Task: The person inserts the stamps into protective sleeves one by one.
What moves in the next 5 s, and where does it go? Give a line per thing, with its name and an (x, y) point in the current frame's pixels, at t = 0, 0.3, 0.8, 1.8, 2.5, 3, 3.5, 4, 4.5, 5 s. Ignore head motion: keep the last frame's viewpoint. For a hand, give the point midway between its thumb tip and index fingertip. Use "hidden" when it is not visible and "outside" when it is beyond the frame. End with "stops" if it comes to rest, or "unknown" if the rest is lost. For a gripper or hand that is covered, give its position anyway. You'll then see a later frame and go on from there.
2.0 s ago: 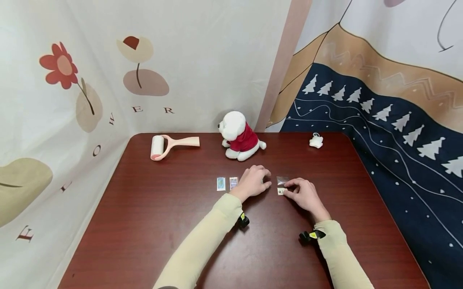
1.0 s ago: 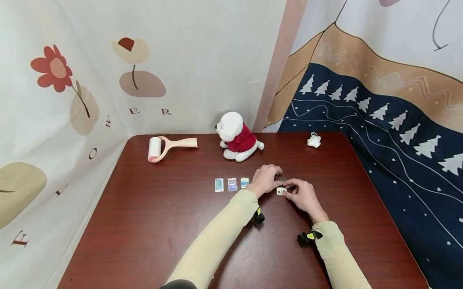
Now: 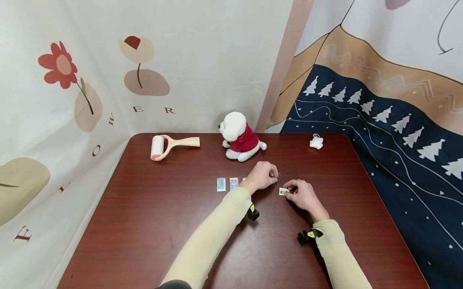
cream postage stamp: (284, 191) (284, 192) (283, 185) (270, 175) (265, 175) stops
clear plastic stamp sleeve: (279, 177) (275, 175) (266, 177) (253, 176) (253, 179) (254, 178) (254, 177) stops
left hand: (271, 179) (267, 178) (259, 178) (248, 177) (247, 180) (248, 181) (248, 179) (249, 178) (249, 176) (247, 173)
right hand: (279, 192) (279, 192) (277, 187) (265, 172) (260, 174) stops

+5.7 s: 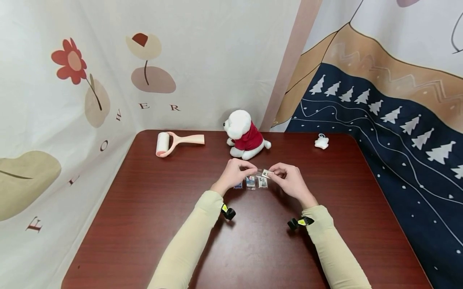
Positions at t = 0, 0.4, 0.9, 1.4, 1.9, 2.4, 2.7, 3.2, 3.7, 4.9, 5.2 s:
clear plastic stamp sleeve: (258, 172) (258, 172) (260, 173) (261, 172) (261, 171) (260, 171) (261, 171) (261, 171) (262, 171) (269, 176) (272, 178)
left hand: (251, 170) (252, 170) (254, 171) (255, 171) (258, 172) (257, 172) (258, 172) (259, 172) (261, 173) (264, 173) (268, 175)
right hand: (263, 174) (261, 174) (260, 176) (260, 174) (261, 173) (263, 170) (262, 170) (262, 170) (262, 171) (271, 168) (276, 167)

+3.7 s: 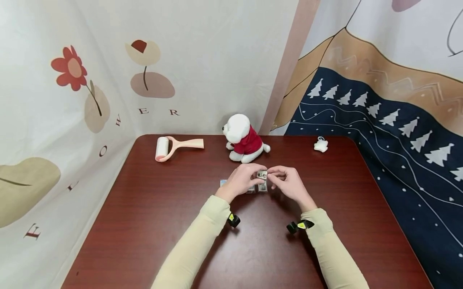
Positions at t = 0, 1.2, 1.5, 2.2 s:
cream postage stamp: (262, 174) (268, 180) (271, 181) (273, 184)
clear plastic stamp sleeve: (261, 174) (268, 180) (271, 181) (273, 184)
left hand: (260, 176) (264, 176) (268, 178) (269, 185)
right hand: (261, 175) (270, 171) (275, 170) (277, 172)

